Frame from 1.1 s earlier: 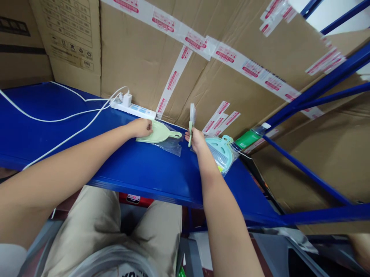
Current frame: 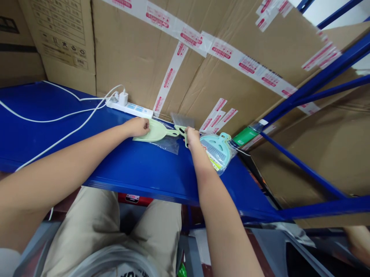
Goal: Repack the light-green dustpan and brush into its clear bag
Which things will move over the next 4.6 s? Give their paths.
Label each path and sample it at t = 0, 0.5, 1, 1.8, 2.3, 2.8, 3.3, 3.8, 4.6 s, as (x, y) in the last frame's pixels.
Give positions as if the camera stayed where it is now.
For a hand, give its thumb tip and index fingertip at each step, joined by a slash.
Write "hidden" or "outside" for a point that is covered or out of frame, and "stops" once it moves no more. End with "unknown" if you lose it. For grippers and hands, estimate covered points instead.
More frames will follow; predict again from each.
light-green dustpan: (156, 132) (156, 132) (156, 132) (156, 132) (156, 132) (151, 134) (152, 134) (153, 133) (158, 121)
light-green hand brush: (183, 127) (181, 135) (180, 137) (186, 129) (182, 108) (156, 123) (155, 131) (155, 132) (160, 122)
left hand: (147, 131)/(148, 131) (147, 131)/(147, 131) (146, 125)/(148, 126) (146, 130)/(147, 131) (143, 122)/(145, 123) (148, 112)/(153, 115) (141, 123)/(138, 127) (142, 127)/(139, 129) (154, 107)/(156, 113)
right hand: (184, 131)/(181, 132) (184, 134)/(180, 134) (175, 143)/(178, 145) (187, 138)/(186, 131) (185, 123)/(187, 111) (171, 131)/(163, 121) (170, 133)/(164, 129) (170, 132)/(170, 133) (179, 121)/(180, 119)

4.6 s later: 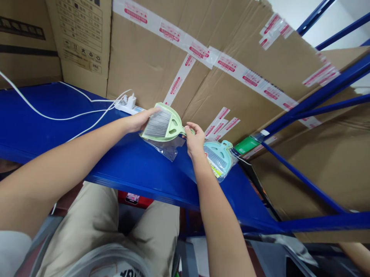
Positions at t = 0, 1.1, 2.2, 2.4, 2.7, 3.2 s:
light-green dustpan: (164, 125) (163, 121) (156, 117) (155, 116) (156, 117) (140, 109)
light-green hand brush: (165, 125) (165, 123) (158, 118) (157, 117) (158, 119) (142, 111)
clear plastic bag: (167, 148) (167, 148) (167, 148) (167, 148) (167, 148) (163, 141)
left hand: (161, 111)/(162, 117) (161, 121)/(162, 117) (153, 116)/(153, 113) (153, 116)/(152, 112) (154, 117)/(153, 113) (139, 111)/(139, 105)

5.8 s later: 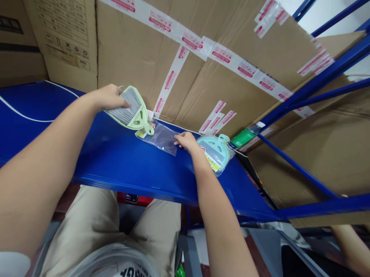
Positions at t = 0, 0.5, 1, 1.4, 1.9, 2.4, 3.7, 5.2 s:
light-green dustpan: (131, 110) (131, 111) (135, 105) (147, 106) (152, 109) (154, 110) (155, 112) (152, 117)
light-green hand brush: (133, 112) (133, 113) (137, 106) (149, 107) (154, 111) (156, 112) (157, 114) (155, 119)
clear plastic bag: (162, 138) (162, 133) (170, 128) (172, 126) (170, 125) (171, 126) (171, 126) (162, 123)
left hand: (130, 108)/(129, 104) (129, 108)/(129, 104) (132, 103)/(131, 100) (142, 103)/(143, 100) (145, 103)/(147, 103) (147, 104)/(149, 103) (148, 107)/(150, 105) (149, 106)/(151, 107)
right hand: (174, 138)/(174, 141) (174, 135)/(176, 130) (182, 125)/(186, 122) (186, 127)/(188, 120) (186, 127)/(186, 118) (186, 123)/(185, 116) (186, 119)/(184, 122) (179, 123)/(181, 121)

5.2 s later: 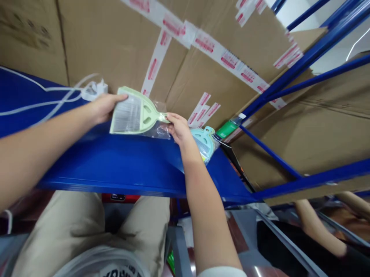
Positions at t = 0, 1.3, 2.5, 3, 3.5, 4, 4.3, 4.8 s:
light-green dustpan: (136, 113) (149, 116) (169, 122) (168, 128) (169, 129) (170, 128) (170, 129) (168, 133)
light-green hand brush: (139, 115) (151, 117) (171, 122) (170, 128) (171, 129) (172, 128) (172, 129) (169, 133)
clear plastic bag: (147, 119) (141, 118) (163, 122) (162, 128) (163, 130) (164, 128) (164, 129) (162, 133)
yellow label card: (124, 129) (124, 129) (129, 129) (129, 129) (129, 128) (134, 130) (135, 134) (132, 127)
left hand: (131, 100)/(133, 102) (130, 101)/(120, 107) (129, 131)/(131, 125) (112, 133)/(115, 130) (130, 131)/(126, 125) (132, 134)/(135, 126) (131, 138)/(136, 128) (133, 133)/(134, 120)
right hand: (165, 119)/(166, 117) (172, 122)/(176, 118) (188, 126)/(192, 122) (187, 127)/(191, 124) (188, 128)/(191, 123) (189, 127)/(193, 124) (190, 128)/(193, 124) (187, 130)/(188, 126)

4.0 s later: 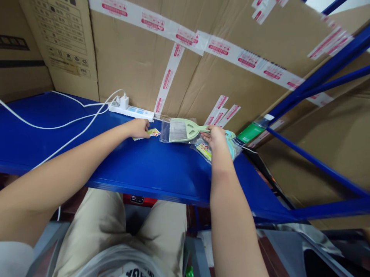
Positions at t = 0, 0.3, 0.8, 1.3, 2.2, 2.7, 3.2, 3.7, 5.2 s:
light-green dustpan: (184, 131) (184, 132) (181, 135) (165, 142) stops
light-green hand brush: (186, 131) (186, 132) (183, 135) (167, 142) stops
clear plastic bag: (178, 131) (178, 132) (175, 135) (162, 144) (162, 144) (162, 144) (162, 144) (153, 142) (158, 143)
yellow label card: (150, 134) (151, 137) (148, 131) (152, 121) (159, 127) (161, 123) (157, 127) (143, 122) (153, 140)
left hand: (148, 138)/(150, 130) (146, 141)/(151, 132) (149, 137)/(149, 124) (152, 130)/(153, 119) (153, 131)/(156, 127) (147, 130)/(150, 121) (158, 127)/(159, 119) (148, 123)/(149, 117) (152, 138)/(155, 130)
right hand: (204, 129)/(208, 125) (205, 130)/(208, 125) (202, 132)/(203, 127) (177, 126)/(178, 125) (162, 129)/(160, 125) (172, 126)/(173, 123) (171, 122)/(172, 123) (153, 145)/(156, 147) (157, 139)/(159, 143)

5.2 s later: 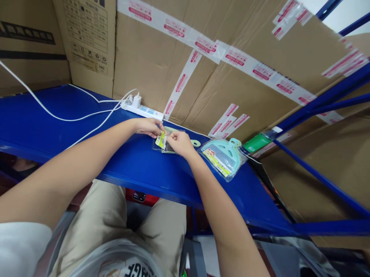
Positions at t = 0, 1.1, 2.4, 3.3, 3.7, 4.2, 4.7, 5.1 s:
light-green dustpan: (172, 142) (172, 142) (186, 142) (179, 141) (184, 140) (200, 148) (212, 153) (220, 156)
light-green hand brush: (172, 145) (172, 145) (184, 141) (180, 141) (185, 140) (202, 148) (214, 152) (222, 155)
clear plastic bag: (166, 143) (172, 142) (173, 141) (171, 142) (177, 140) (194, 150) (206, 154) (216, 157)
yellow label card: (161, 139) (169, 140) (171, 140) (171, 140) (177, 139) (197, 148) (209, 154) (218, 157)
left hand: (161, 137)/(165, 131) (165, 141)/(171, 120) (165, 140)/(172, 126) (157, 135)/(160, 126) (156, 134)/(159, 127) (157, 135)/(159, 129) stops
right hand: (166, 139)/(168, 143) (200, 132)/(197, 134) (194, 143)/(190, 141) (197, 143)/(195, 139) (202, 140)/(201, 136) (217, 144)/(216, 139) unknown

